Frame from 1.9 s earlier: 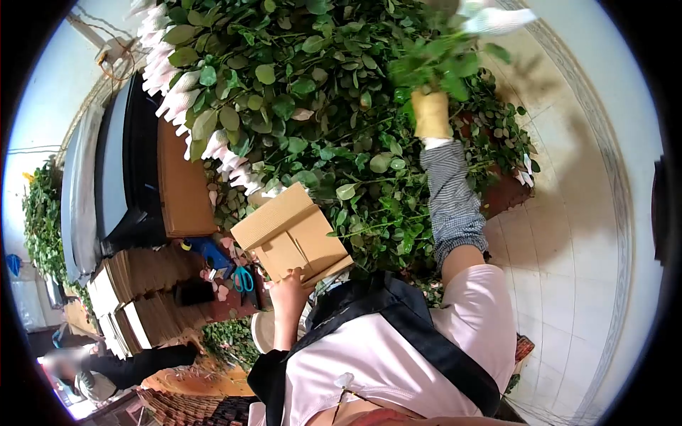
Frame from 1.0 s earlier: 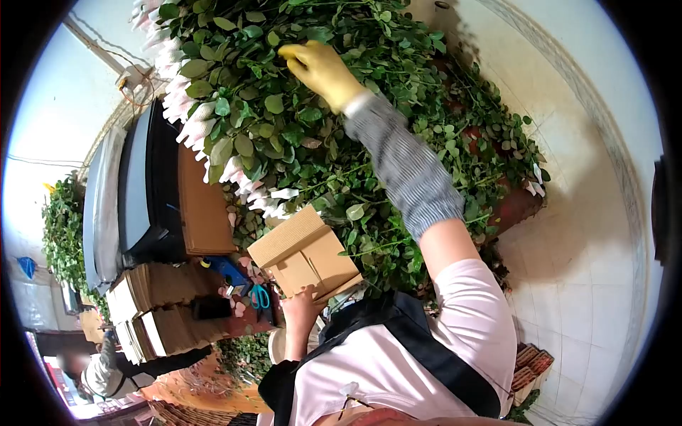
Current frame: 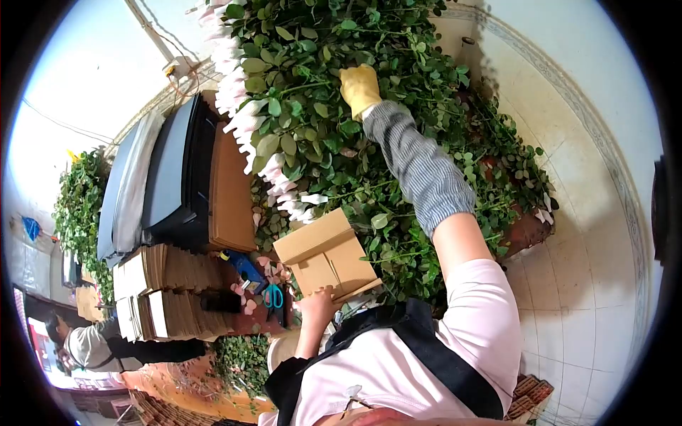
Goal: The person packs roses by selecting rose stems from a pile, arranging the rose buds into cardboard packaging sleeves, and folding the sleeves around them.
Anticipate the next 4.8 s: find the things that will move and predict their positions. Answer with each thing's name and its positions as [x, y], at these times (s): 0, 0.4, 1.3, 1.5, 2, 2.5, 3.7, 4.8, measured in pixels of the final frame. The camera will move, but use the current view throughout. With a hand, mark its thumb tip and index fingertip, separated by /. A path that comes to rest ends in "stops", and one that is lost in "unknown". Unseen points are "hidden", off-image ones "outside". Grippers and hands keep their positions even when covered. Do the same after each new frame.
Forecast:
leafy rose stem: [330, 82] [362, 184] [380, 270] [380, 270] [380, 269] [379, 273] [384, 277] [387, 275]
left hand: [340, 304]/[329, 292] [346, 303]/[331, 293] [325, 296]/[321, 282] [323, 291]/[319, 281] [340, 289]/[334, 275] [325, 296]/[324, 284] [330, 297]/[326, 290] [332, 297]/[329, 288]
right hand: [348, 84]/[346, 83] [377, 155]/[367, 161] [400, 268]/[396, 267] [399, 269]/[396, 268] [398, 269]/[395, 267] [400, 268]/[399, 268] [399, 221]/[398, 202] [352, 174]/[333, 171]

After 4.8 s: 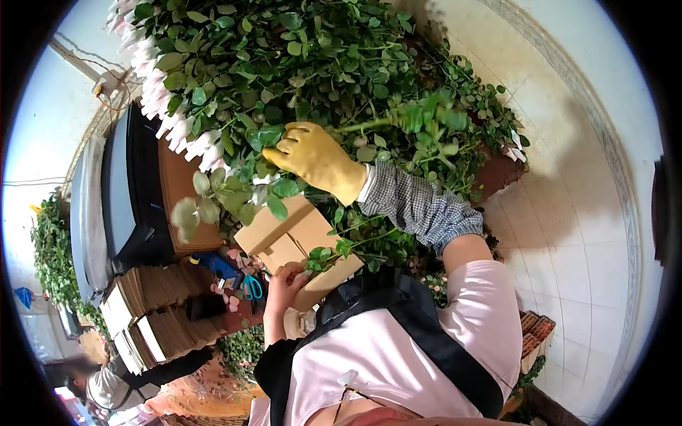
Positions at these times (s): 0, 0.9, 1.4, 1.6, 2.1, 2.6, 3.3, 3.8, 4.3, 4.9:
leafy rose stem: [282, 154] [329, 243] [333, 241] [335, 243] [330, 242] [328, 243] [327, 243] [333, 241] [328, 245] hidden
leafy rose stem: hidden hidden [293, 137] [304, 185] [339, 140] [338, 140] [338, 140] hidden hidden hidden
pair of leafy rose stems: hidden hidden hidden hidden hidden hidden [263, 60] [268, 117] [275, 163] [327, 217]
left hand: [306, 278]/[301, 269] [301, 275]/[291, 266] [300, 276]/[291, 263] [301, 276]/[291, 263] [299, 276]/[291, 265] [301, 277]/[292, 264] [299, 276]/[290, 265] [300, 274]/[291, 263] [300, 276]/[288, 264] [295, 274]/[288, 271]
right hand: [292, 148]/[271, 149] [337, 163]/[324, 146] [312, 136]/[303, 134] [324, 159]/[313, 153] [348, 127]/[340, 120] [336, 72]/[338, 52] [275, 62]/[270, 56] [301, 90]/[292, 90] [305, 138]/[301, 141] [356, 212]/[350, 204]

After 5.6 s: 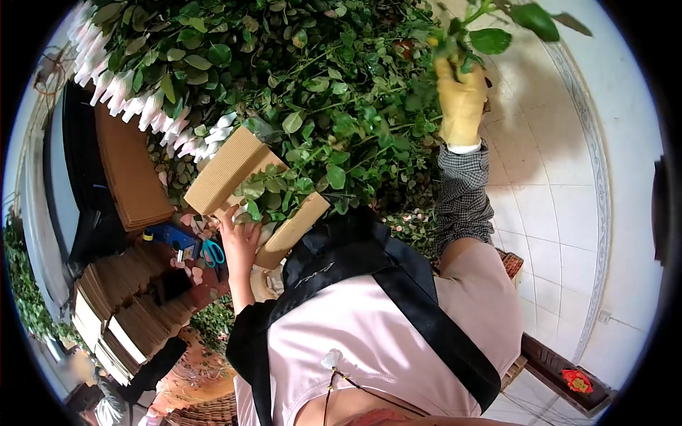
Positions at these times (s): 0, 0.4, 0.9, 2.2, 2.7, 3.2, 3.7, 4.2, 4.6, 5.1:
pair of leafy rose stems: [456, 48] [292, 178] [285, 172] [282, 173] [302, 174] [291, 167] [293, 164] [291, 171] stops
leafy rose stem: hidden hidden hidden hidden hidden hidden hidden outside [266, 5] [324, 67]
left hand: [256, 227]/[247, 216] [255, 227]/[238, 211] [258, 231]/[244, 216] [255, 231]/[236, 212] [255, 230]/[237, 209] [256, 229]/[234, 211] [258, 223]/[237, 205] stops
right hand: [432, 59]/[438, 53] [312, 157]/[310, 156] [319, 159]/[316, 154] [313, 150]/[313, 152] [318, 162]/[325, 156] [319, 127]/[308, 124] [338, 160]/[324, 148] outside [282, 1]/outside [325, 49]/[319, 30]

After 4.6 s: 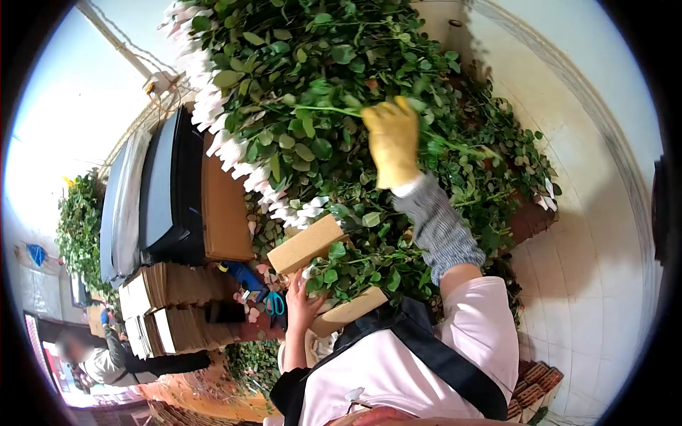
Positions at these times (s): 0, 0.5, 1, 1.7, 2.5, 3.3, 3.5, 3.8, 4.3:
leafy rose stem: [362, 113] [409, 173] [396, 175] stops
leafy rose stem: hidden hidden [341, 29] [354, 68] [372, 88] [368, 255] [357, 251] [351, 248] [349, 243]
white foam bud net: hidden hidden hidden [228, 101] [281, 68] [296, 272] [294, 272] stops
left hand: [324, 296]/[311, 277] [324, 296]/[312, 275] [322, 297]/[309, 275] [323, 299]/[309, 277] [323, 297]/[307, 277] [321, 295]/[307, 274] [323, 296]/[308, 279] [314, 300]/[302, 283] [299, 306]/[304, 310]
right hand: [374, 118]/[367, 113] [410, 160]/[407, 140] [394, 51]/[382, 32] [447, 73]/[442, 63] [375, 102]/[377, 94] [380, 251]/[373, 242] [380, 246]/[365, 238] [369, 246]/[364, 233] [333, 303]/[324, 296]

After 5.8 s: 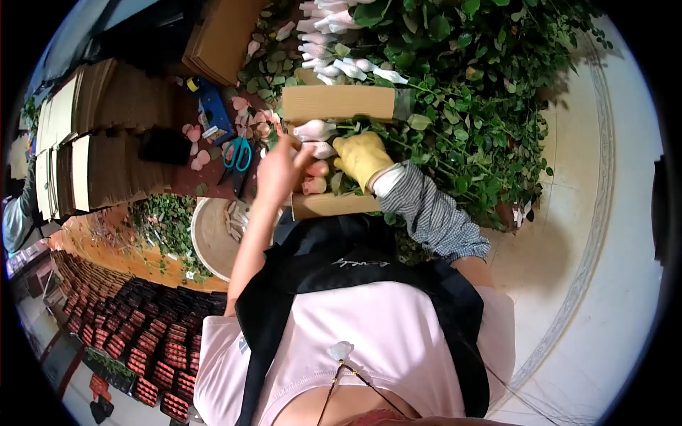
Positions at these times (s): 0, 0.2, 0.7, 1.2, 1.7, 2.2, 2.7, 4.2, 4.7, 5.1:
white foam bud net: [318, 150] [285, 140] hidden hidden hidden hidden hidden hidden hidden hidden
left hand: [304, 148]/[292, 153] [267, 144]/[269, 145] [305, 141]/[297, 141] [309, 141]/[301, 142] [291, 185]/[282, 177] [311, 185]/[292, 177] [322, 182]/[319, 175] [320, 144]/[305, 131] [317, 147]/[304, 136] [253, 161]/[249, 154]
right hand: [338, 159]/[342, 152] [346, 156]/[345, 150] [348, 138]/[351, 141] [346, 133]/[351, 131] [320, 169]/[316, 156] [324, 180]/[331, 170] [330, 169]/[332, 162] [336, 151]/[339, 148] [327, 145]/[322, 127] [322, 141]/[322, 133]

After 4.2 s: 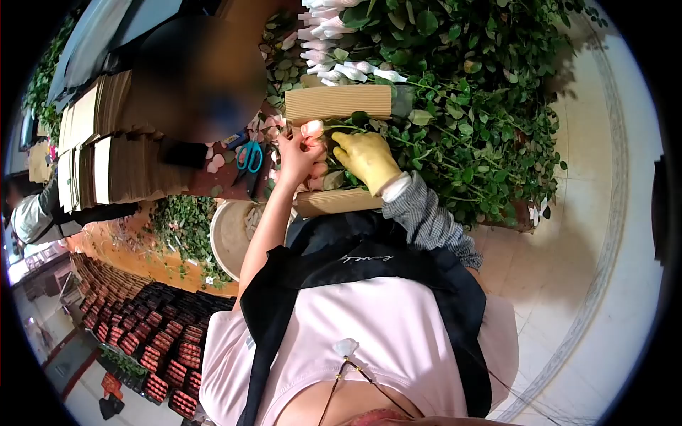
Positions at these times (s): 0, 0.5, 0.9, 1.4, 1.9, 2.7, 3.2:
small cardboard insert: hidden hidden hidden [105, 154] [105, 161] [325, 158] [325, 157]
left hand: [324, 144]/[310, 132] [322, 146]/[310, 137] [261, 161]/[258, 155] [112, 171]/[95, 166] [96, 177]/[90, 173] [329, 180]/[325, 136] [328, 178]/[325, 139]
right hand: [338, 148]/[341, 145] [328, 142]/[322, 126] [325, 140]/[326, 133] [332, 147]/[324, 127] [374, 144]/[371, 121] [328, 149]/[337, 150] [378, 218]/[374, 203]

